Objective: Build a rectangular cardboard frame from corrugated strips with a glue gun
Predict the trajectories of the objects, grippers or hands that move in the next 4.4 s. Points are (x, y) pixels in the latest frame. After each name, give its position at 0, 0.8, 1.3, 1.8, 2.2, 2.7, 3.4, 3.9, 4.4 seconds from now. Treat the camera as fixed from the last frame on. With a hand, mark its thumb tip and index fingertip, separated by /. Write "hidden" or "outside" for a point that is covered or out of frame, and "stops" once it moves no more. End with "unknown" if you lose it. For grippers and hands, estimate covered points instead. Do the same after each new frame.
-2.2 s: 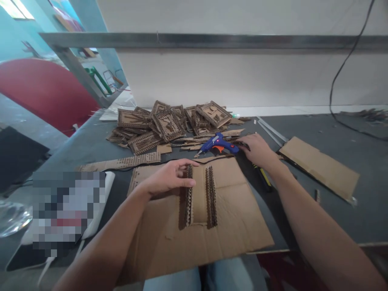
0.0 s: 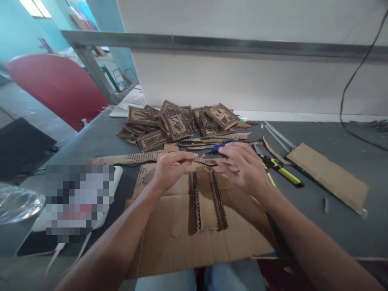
short corrugated cardboard strip: (212, 162) (210, 169) (214, 168) (209, 170) (209, 169) (210, 170) (209, 169) (212, 167) (216, 170)
left hand: (191, 159)/(197, 158) (200, 169)/(202, 169) (199, 174)/(206, 175) (202, 177)/(207, 178) (202, 176)/(208, 176) (203, 180)/(208, 179) (203, 174)/(207, 174) (203, 169)/(205, 167) (204, 170)/(208, 169)
right hand: (221, 162)/(216, 154) (222, 169)/(209, 170) (217, 175)/(208, 174) (219, 168)/(214, 170) (219, 169)/(212, 171) (216, 173)/(209, 174) (220, 169)/(211, 172) (217, 169)/(212, 168) (212, 168)/(209, 170)

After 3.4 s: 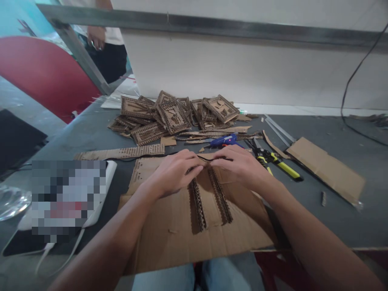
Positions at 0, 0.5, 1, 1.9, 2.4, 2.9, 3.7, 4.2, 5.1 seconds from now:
short corrugated cardboard strip: (208, 163) (211, 162) (216, 164) (219, 164) (223, 165) (225, 164) (223, 161) (226, 151) (207, 149)
left hand: (201, 169)/(206, 168) (202, 163)/(203, 161) (202, 165)/(207, 163) (204, 162)/(207, 161) (206, 162)/(209, 162) (210, 164)/(215, 164) (207, 166)/(213, 166) (204, 168)/(211, 164) (195, 155)/(197, 155)
right hand: (219, 163)/(210, 166) (216, 164)/(211, 163) (211, 163)/(208, 164) (212, 160)/(208, 163) (214, 161)/(212, 164) (218, 161)/(218, 164) (214, 164)/(210, 165) (216, 158)/(213, 161) (213, 132)/(208, 127)

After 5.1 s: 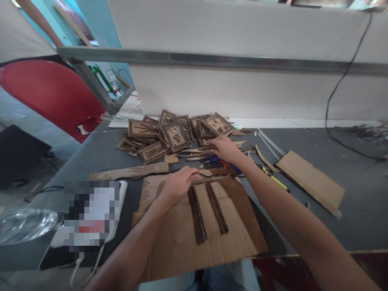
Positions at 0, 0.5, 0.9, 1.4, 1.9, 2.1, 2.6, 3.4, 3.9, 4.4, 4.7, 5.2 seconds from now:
long corrugated cardboard strip: (209, 150) (209, 150) (212, 150) (218, 145) (227, 168) (226, 172) (232, 169) (250, 152) (251, 153) (242, 157) (259, 173) (267, 174)
left hand: (198, 175)/(199, 173) (196, 173)/(198, 172) (196, 172)/(197, 169) (187, 165)/(190, 162) (189, 168)/(191, 167) (192, 170)/(194, 169) (192, 170)/(196, 169) (192, 169)/(195, 168) (196, 170)/(194, 168) (187, 163)/(182, 161) (202, 175)/(197, 171) (200, 176)/(201, 176)
right hand: (212, 149)/(208, 144) (212, 144)/(209, 143) (209, 152)/(208, 150) (221, 144)/(216, 144) (223, 172)/(217, 169) (219, 174)/(213, 171) (222, 168)/(217, 165) (227, 163)/(216, 163) (228, 161)/(217, 162) (209, 182)/(205, 177) (210, 169)/(209, 169) (205, 175)/(209, 173)

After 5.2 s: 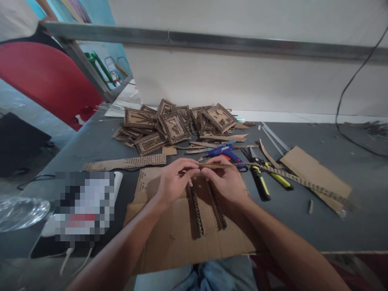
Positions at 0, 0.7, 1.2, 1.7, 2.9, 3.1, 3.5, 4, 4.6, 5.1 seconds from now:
long corrugated cardboard strip: (270, 169) (264, 168) (261, 169) (261, 166) (255, 166) (250, 169) (246, 170) (249, 168) (262, 139) (268, 140)
left hand: (197, 170)/(199, 169) (200, 170)/(196, 163) (198, 171)/(197, 164) (196, 169)/(199, 170) (198, 170)/(194, 162) (197, 172)/(192, 161) (200, 178)/(195, 164) (201, 174)/(202, 166) (198, 165)/(197, 167) (197, 165)/(195, 168)
right hand: (203, 168)/(207, 166) (207, 164)/(210, 166) (208, 164)/(209, 167) (209, 164)/(210, 168) (205, 168)/(207, 166) (204, 170)/(206, 167) (206, 173)/(206, 171) (204, 173)/(204, 170) (243, 173)/(248, 166) (258, 184)/(273, 176)

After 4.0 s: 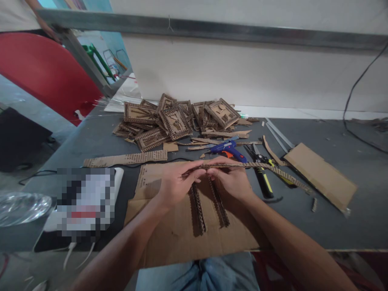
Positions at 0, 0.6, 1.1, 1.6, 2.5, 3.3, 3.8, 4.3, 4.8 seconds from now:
long corrugated cardboard strip: (253, 165) (268, 137) (274, 138) (276, 127) (262, 122) (266, 140) (237, 154) (250, 181) (250, 181)
yellow and black snips: (264, 167) (261, 166) (266, 169) (256, 178) (222, 204) (221, 204) (219, 203) (227, 201) (258, 215)
small corrugated cardboard piece: hidden hidden hidden hidden hidden hidden hidden (194, 167) (187, 160)
left hand: (203, 170)/(204, 163) (200, 162)/(198, 164) (199, 162)/(197, 165) (199, 160)/(197, 165) (197, 160)/(194, 164) (204, 166)/(201, 168) (204, 166)/(201, 169) (203, 166)/(200, 171) (192, 159)/(192, 163)
right hand: (206, 170)/(206, 167) (246, 170)/(251, 162) (260, 181)/(275, 173) unknown

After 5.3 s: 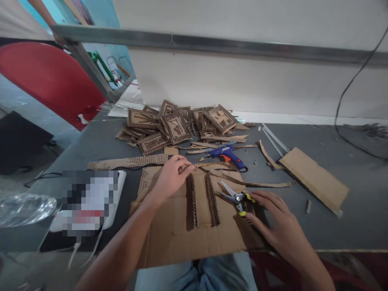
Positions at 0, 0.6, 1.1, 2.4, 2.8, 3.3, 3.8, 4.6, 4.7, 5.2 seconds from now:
short corrugated cardboard strip: (217, 167) (217, 167) (215, 165) (196, 141) stops
long corrugated cardboard strip: (247, 184) (247, 184) (247, 184) (247, 184) (250, 181) (250, 186) (246, 179) (248, 178) stops
small corrugated cardboard piece: (189, 166) (187, 167) (186, 162) (185, 161) (192, 163) (197, 166) (199, 169) (192, 168) stops
left hand: (193, 166)/(193, 169) (193, 166)/(191, 168) (189, 160)/(189, 164) (189, 160)/(189, 160) (194, 163)/(193, 162) (197, 166)/(199, 166) (200, 169)/(205, 168) (200, 170)/(198, 166) stops
right hand: (249, 212)/(249, 196) (232, 178)/(226, 176) (229, 164)/(224, 162) unknown

